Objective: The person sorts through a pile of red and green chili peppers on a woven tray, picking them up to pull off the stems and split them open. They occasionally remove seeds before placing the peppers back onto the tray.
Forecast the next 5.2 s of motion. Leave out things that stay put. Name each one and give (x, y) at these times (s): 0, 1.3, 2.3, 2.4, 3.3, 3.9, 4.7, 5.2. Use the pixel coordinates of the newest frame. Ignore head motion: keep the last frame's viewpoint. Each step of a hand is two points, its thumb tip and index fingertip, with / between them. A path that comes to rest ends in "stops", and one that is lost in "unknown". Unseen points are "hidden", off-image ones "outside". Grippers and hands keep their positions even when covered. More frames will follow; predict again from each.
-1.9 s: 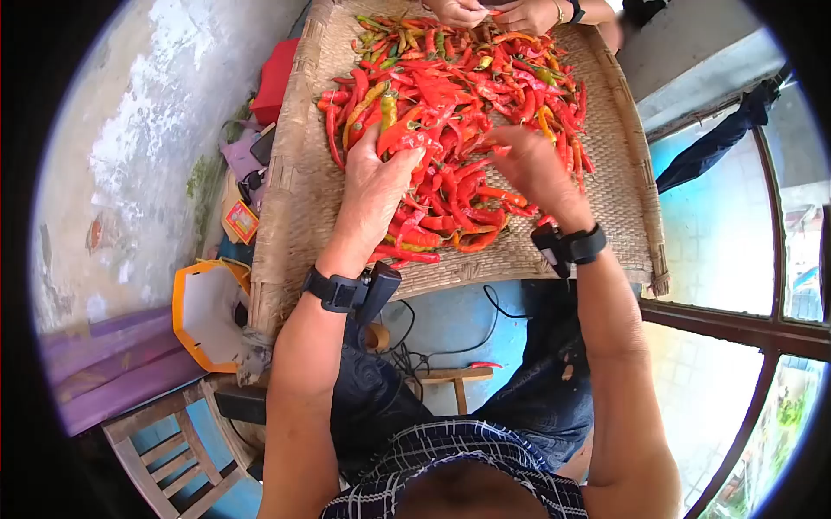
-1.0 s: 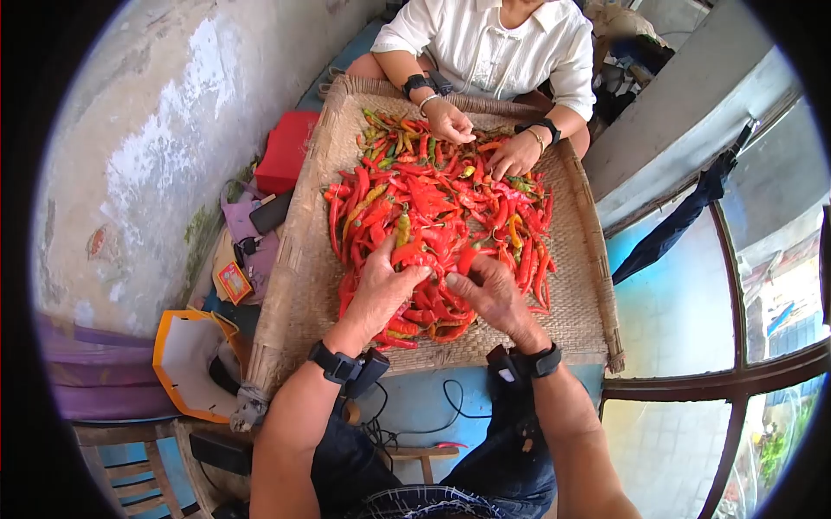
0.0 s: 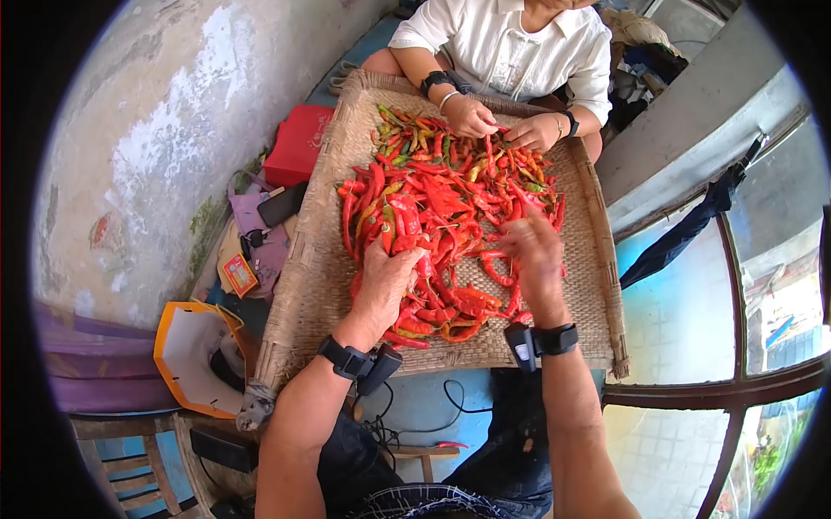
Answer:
left hand: (420, 244)/(419, 240) (417, 245)/(414, 235) (420, 249)/(422, 239) (422, 250)/(422, 237) (427, 253)/(427, 243) stops
right hand: (534, 217)/(529, 208) (459, 280)/(460, 260) (473, 252)/(476, 241) (469, 262)/(465, 256) (501, 257)/(507, 234) (487, 260)/(488, 269) (503, 246)/(505, 231) (489, 296)/(500, 289)

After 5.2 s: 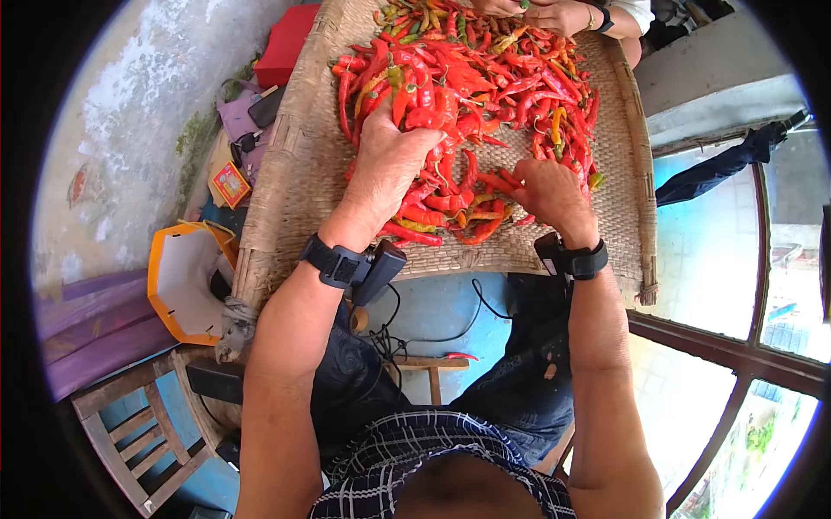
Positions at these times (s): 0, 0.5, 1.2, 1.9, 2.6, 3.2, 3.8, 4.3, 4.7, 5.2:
bunch of red and green chili peppers: (415, 103) (431, 108) (460, 133) (494, 168) (424, 157) (422, 151) (468, 149) (457, 147) (427, 129) (422, 126)
left hand: (440, 132)/(440, 106) (452, 137)/(456, 116) (476, 170)/(473, 148) (512, 187)/(504, 179) (451, 169)/(457, 161) (455, 168)/(455, 153) (494, 169)/(493, 165) (484, 170)/(488, 164) (460, 142)/(462, 132) (453, 141)/(460, 128)
right hand: (514, 189)/(526, 183) (540, 112)/(538, 98) (605, 109)/(585, 94) (510, 208)/(516, 207) (501, 168)/(504, 146) (528, 136)/(525, 142) (549, 212)/(553, 184) (530, 177)/(533, 174) (557, 128)/(559, 113) (491, 176)/(497, 169)

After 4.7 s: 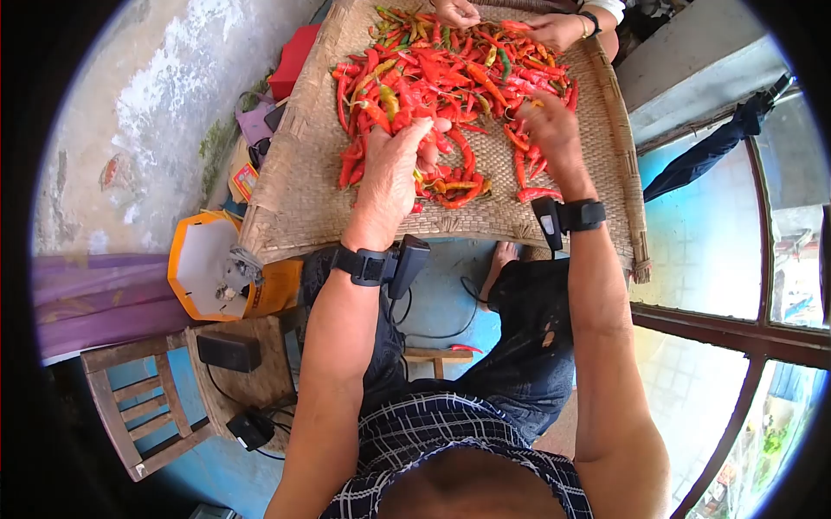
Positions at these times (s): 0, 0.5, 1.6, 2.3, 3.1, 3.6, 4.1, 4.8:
bunch of red and green chili peppers: (401, 112) (396, 109) (419, 115) (432, 120) (426, 124) (422, 120) (411, 128) (425, 127)
small yellowish chili pepper: hidden hidden (499, 187) (500, 154) hidden hidden hidden hidden
red chili pepper: hidden hidden hidden hidden hidden (465, 138) (547, 89) (539, 61)
left hand: (426, 118)/(431, 113) (420, 117)/(428, 109) (444, 127)/(455, 132) (454, 136)/(454, 133) (453, 131)/(445, 129) (447, 130)/(453, 128) (439, 132)/(437, 127) (448, 133)/(453, 137)
right hand: (524, 108)/(527, 97) (472, 158)/(479, 154) (539, 115)/(546, 96) (502, 141)/(500, 150) (460, 144)/(461, 145) (469, 149)/(460, 152) (511, 105)/(507, 122) (459, 152)/(461, 127)

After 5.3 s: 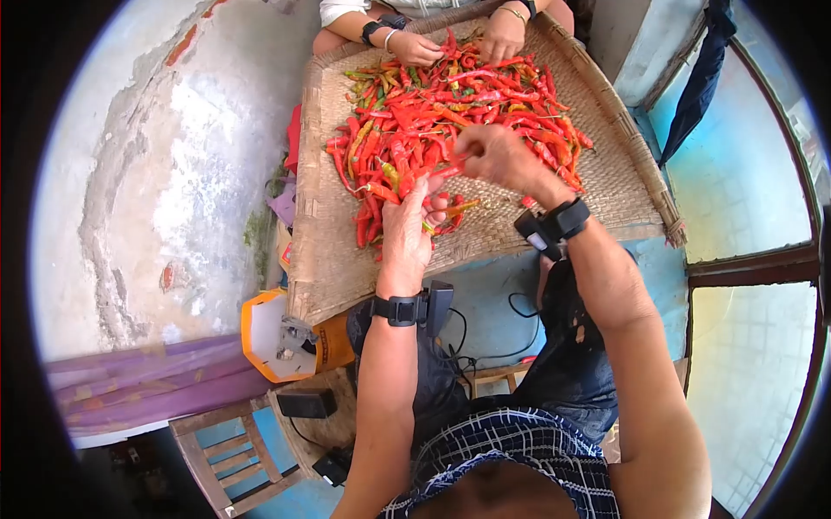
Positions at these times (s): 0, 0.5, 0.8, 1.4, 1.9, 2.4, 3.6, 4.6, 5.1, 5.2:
bunch of red and green chili peppers: (403, 179) (413, 185) (410, 185) (431, 191) (400, 189) (425, 188) (406, 168) (386, 167) (394, 165) (399, 164)
left hand: (420, 176)/(427, 173) (447, 189)/(452, 188) (425, 178)/(437, 175) (456, 191)/(469, 193) (398, 175)/(413, 177) (412, 175)/(428, 165) (402, 157)/(398, 142) (373, 151)/(375, 143) (399, 150)/(398, 144) (405, 148)/(403, 140)
right hand: (469, 162)/(463, 154) (446, 184)/(447, 180) (465, 161)/(467, 163) (435, 183)/(450, 198) (495, 86)/(484, 97) (438, 198)/(446, 202) (441, 183)/(435, 167) (457, 163)/(460, 162) (466, 97)/(472, 96) (432, 151)/(435, 149)

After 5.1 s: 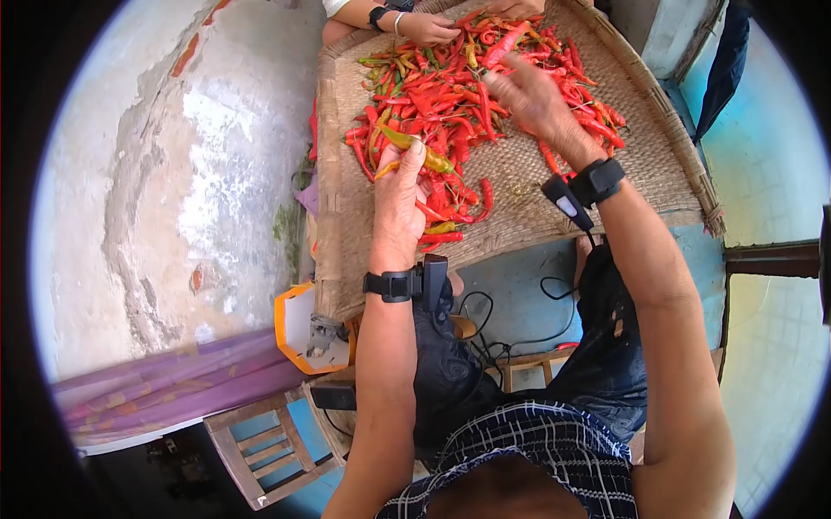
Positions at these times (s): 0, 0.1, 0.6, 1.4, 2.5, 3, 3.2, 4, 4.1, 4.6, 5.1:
left hand: (417, 140)/(416, 133) (422, 137)/(420, 129) (438, 161)/(431, 142) (426, 155)/(419, 133) (437, 154)/(436, 148) (465, 185)/(456, 175) (458, 160)/(455, 154) (452, 173)/(449, 161) (452, 169)/(445, 155) (463, 201)/(461, 187) (450, 204)/(444, 192)
right hand: (484, 77)/(492, 76) (452, 138)/(456, 136) (481, 137)/(489, 142) (495, 137)/(498, 138) (488, 95)/(489, 109) (483, 160)/(474, 149) (486, 156)/(486, 150) (479, 180)/(468, 159) (472, 178)/(465, 162) (499, 79)/(508, 65) (485, 154)/(493, 150)

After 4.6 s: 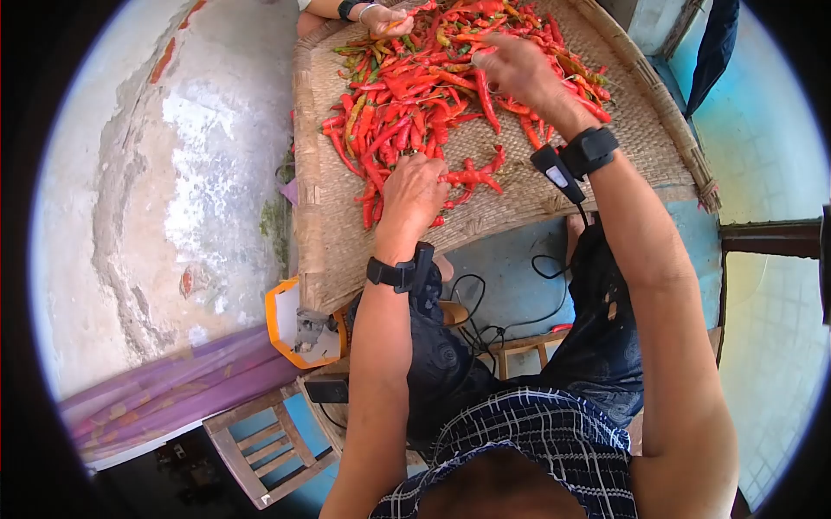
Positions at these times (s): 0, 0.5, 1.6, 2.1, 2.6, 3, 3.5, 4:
red chili pepper: hidden hidden hidden (435, 167) (452, 85) hidden hidden hidden
left hand: (443, 184)/(440, 170) (429, 188)/(423, 176) (428, 200)/(428, 193) (437, 182)/(435, 174) (424, 149)/(412, 137) (471, 188)/(471, 174) (404, 152)/(403, 151) (399, 141)/(404, 141)
right hand: (473, 57)/(482, 42) (462, 134)/(471, 130) (455, 56)/(457, 66) (441, 179)/(440, 163) (468, 106)/(473, 99) (485, 127)/(481, 118) (497, 158)/(498, 149) (451, 90)/(452, 79)

